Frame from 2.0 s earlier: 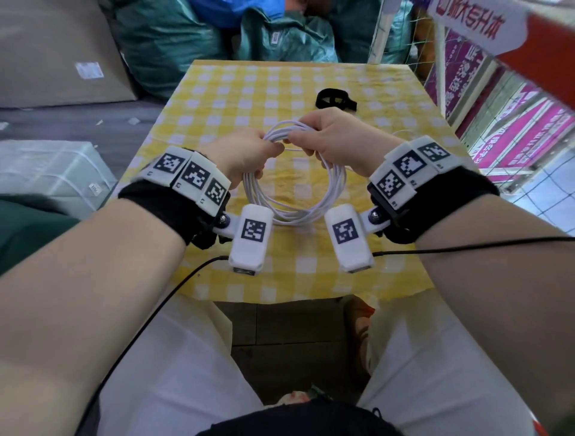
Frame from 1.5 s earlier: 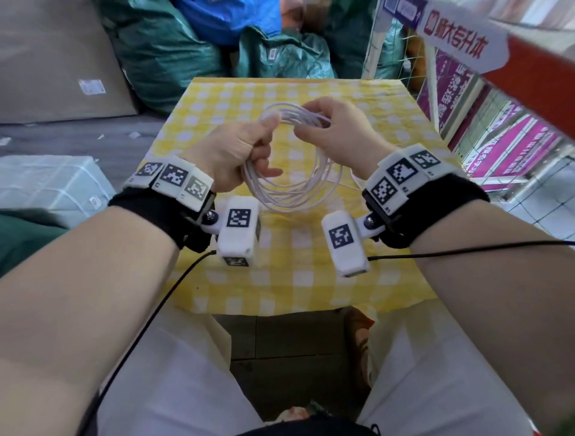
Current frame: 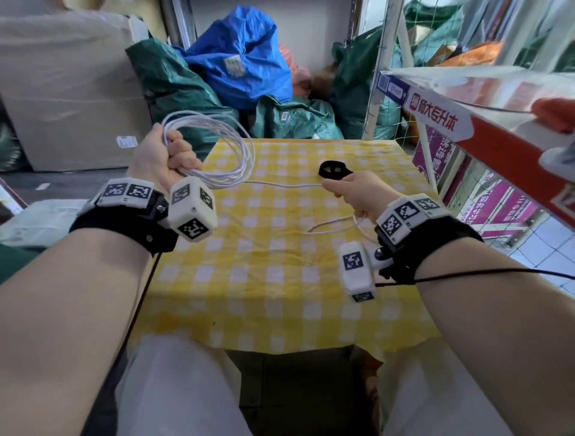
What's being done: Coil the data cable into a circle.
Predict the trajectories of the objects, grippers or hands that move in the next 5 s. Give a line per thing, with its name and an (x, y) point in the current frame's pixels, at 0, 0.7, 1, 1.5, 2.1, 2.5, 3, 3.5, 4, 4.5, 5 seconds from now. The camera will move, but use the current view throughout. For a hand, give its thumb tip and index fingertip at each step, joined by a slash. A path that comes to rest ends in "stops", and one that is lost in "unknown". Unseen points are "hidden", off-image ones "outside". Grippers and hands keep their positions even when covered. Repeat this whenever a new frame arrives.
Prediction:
white data cable: (212, 151) (250, 177) (273, 189) (280, 183) (285, 181) (288, 188) (295, 191) (300, 198) (302, 200) (303, 201) (296, 215)
left hand: (157, 126)/(172, 135) (233, 134)/(237, 157) (278, 160)/(281, 171) (274, 152)/(272, 165) (251, 129)/(259, 162) (245, 123)/(266, 167) (263, 129)/(279, 169) (283, 151)/(287, 173) (276, 145)/(292, 177) (289, 153)/(291, 177) (292, 159)/(290, 183)
right hand: (321, 181)/(334, 201) (310, 160)/(305, 164) (281, 158)/(277, 157) (293, 160)/(305, 151) (294, 157)/(305, 171) (306, 133)/(295, 151) (307, 143)/(299, 153) (307, 143)/(312, 163) (307, 145)/(315, 166) (316, 142)/(321, 165) (291, 158)/(300, 183)

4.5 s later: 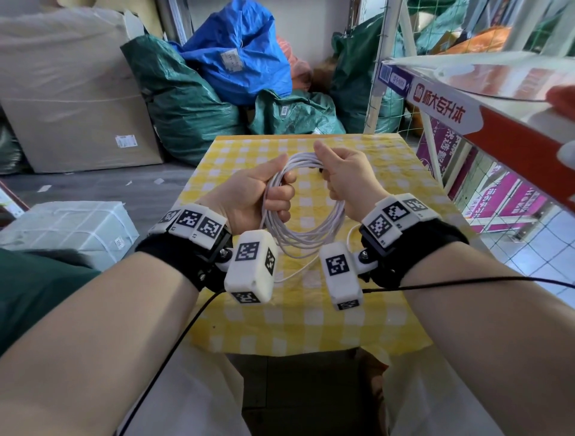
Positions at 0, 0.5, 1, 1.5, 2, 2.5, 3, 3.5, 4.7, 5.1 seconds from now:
white data cable: (303, 203) (296, 218) (293, 215) (295, 211) (293, 225) (299, 182) (289, 216) (296, 189) (303, 176) (300, 218)
left hand: (287, 153)/(290, 178) (290, 160)/(288, 185) (286, 163)/(297, 188) (282, 157)/(293, 186) (292, 166)/(291, 191) (270, 142)/(289, 165) (286, 160)/(286, 185) (274, 141)/(292, 172) (275, 153)/(283, 162) (288, 156)/(290, 181)
right hand: (316, 140)/(322, 164) (289, 158)/(300, 184) (298, 153)/(303, 184) (300, 148)/(313, 180) (281, 167)/(293, 197) (321, 132)/(330, 161) (288, 161)/(293, 185) (315, 140)/(322, 165) (333, 128)/(333, 156) (286, 173)/(295, 188)

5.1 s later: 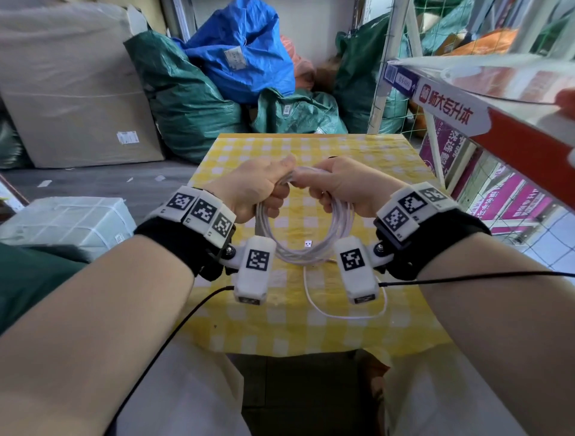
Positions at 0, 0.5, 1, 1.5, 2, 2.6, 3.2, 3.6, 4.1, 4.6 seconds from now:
white data cable: (304, 218) (303, 192) (297, 222) (304, 183) (302, 210) (306, 180) (303, 204) (302, 199) (306, 185) (303, 171)
left hand: (293, 155)/(295, 180) (279, 147)/(289, 173) (303, 167)/(300, 189) (272, 138)/(285, 167) (291, 154)/(297, 175) (287, 159)/(286, 178) (299, 174)/(298, 178) (287, 160)/(286, 176) (292, 168)/(293, 171) (279, 154)/(283, 160)
right hand: (291, 171)/(299, 186) (311, 146)/(325, 162) (286, 195)/(298, 199) (317, 140)/(328, 159) (295, 176)/(302, 181) (316, 145)/(328, 159) (303, 176)/(308, 180) (307, 177)/(316, 179) (321, 162)/(325, 166) (326, 153)/(314, 168)

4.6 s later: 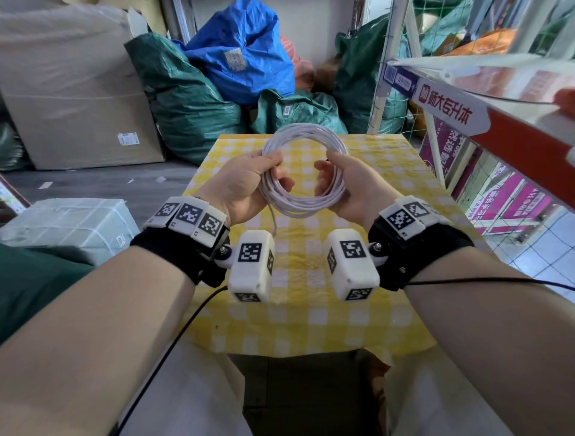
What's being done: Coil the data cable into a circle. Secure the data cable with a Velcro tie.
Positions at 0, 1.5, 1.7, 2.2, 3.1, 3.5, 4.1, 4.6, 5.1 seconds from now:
white data cable: (304, 171) (274, 172) (282, 173) (287, 177) (294, 188) (295, 177) (291, 166) (279, 134) (291, 155)
black Velcro tie: (334, 164) (334, 164) (334, 164) (334, 164) (334, 164) (334, 164) (334, 164) (320, 137) (320, 135)
left hand: (280, 154)/(284, 160) (242, 160)/(246, 170) (252, 157)/(256, 169) (261, 164)/(267, 169) (275, 175)/(259, 166) (319, 191)/(303, 190) (296, 154)/(294, 159) (288, 133)/(290, 141) (296, 145)/(298, 153)
right hand: (326, 153)/(315, 168) (310, 181)/(313, 180) (313, 167)/(308, 179) (305, 163)/(299, 177) (305, 155)/(311, 176) (300, 149)/(299, 173) (333, 156)/(330, 159) (339, 174)/(334, 169) (336, 176)/(331, 165)

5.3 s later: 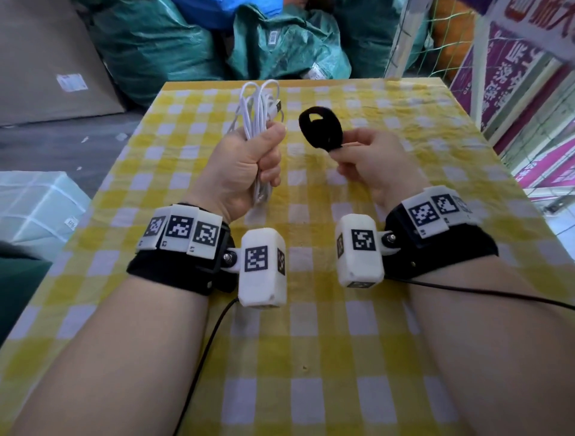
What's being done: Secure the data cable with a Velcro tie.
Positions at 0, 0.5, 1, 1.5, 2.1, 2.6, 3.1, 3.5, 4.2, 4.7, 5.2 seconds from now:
white data cable: (259, 137) (266, 143) (256, 140) (263, 143) (260, 142) (240, 142) (253, 140) (256, 142) (252, 141) (263, 141) (263, 177)
black Velcro tie: (321, 129) (302, 151) (296, 152) (293, 146) (293, 144) (271, 145) (285, 159) (287, 160) (285, 153) (340, 125) (375, 118)
left hand: (282, 127)/(278, 135) (309, 148)/(295, 152) (290, 139)/(277, 148) (297, 140)/(290, 151) (290, 138)/(291, 145) (244, 122)/(262, 118) (262, 130)/(282, 136) (270, 132)/(274, 138) (260, 126)/(271, 133) (279, 124)/(281, 135) (302, 147)/(279, 163)
right hand: (333, 156)/(333, 142) (313, 154)/(310, 141) (317, 160)/(307, 147) (300, 151)/(302, 161) (310, 144)/(306, 154) (330, 139)/(322, 143) (307, 162)/(300, 128) (307, 156)/(319, 163) (314, 141)/(308, 155) (362, 87)/(358, 90) outside

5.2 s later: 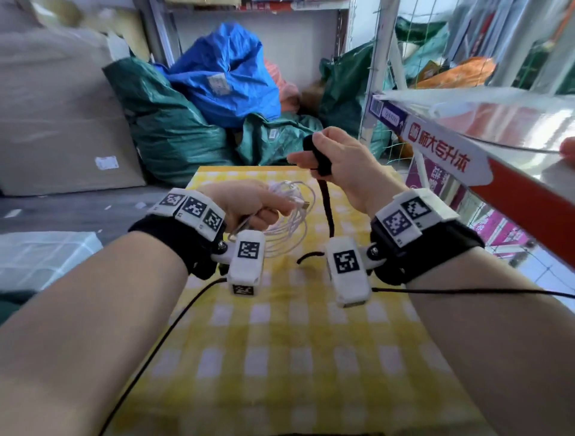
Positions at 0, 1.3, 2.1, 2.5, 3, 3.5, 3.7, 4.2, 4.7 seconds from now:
white data cable: (277, 218) (274, 265) (282, 266) (292, 243) (280, 250) (282, 259) (285, 257) (281, 239) (273, 237)
black Velcro tie: (324, 191) (313, 189) (272, 225) (273, 233) (281, 209) (297, 181) (298, 179) (285, 221) (277, 241)
left hand: (296, 204)/(285, 211) (280, 156)/(278, 220) (292, 168)/(301, 219) (287, 173)/(289, 197) (284, 176)/(290, 191) (292, 186)/(301, 195) (291, 188)/(296, 184) (277, 187)/(278, 167) (271, 186)/(275, 175)
right hand: (313, 135)/(314, 146) (303, 136)/(302, 155) (259, 211)/(270, 192) (272, 203)/(277, 184) (290, 194)/(273, 172) (302, 152)/(298, 170) (307, 154)/(304, 186) (301, 160)/(287, 223) (291, 212)/(286, 180)

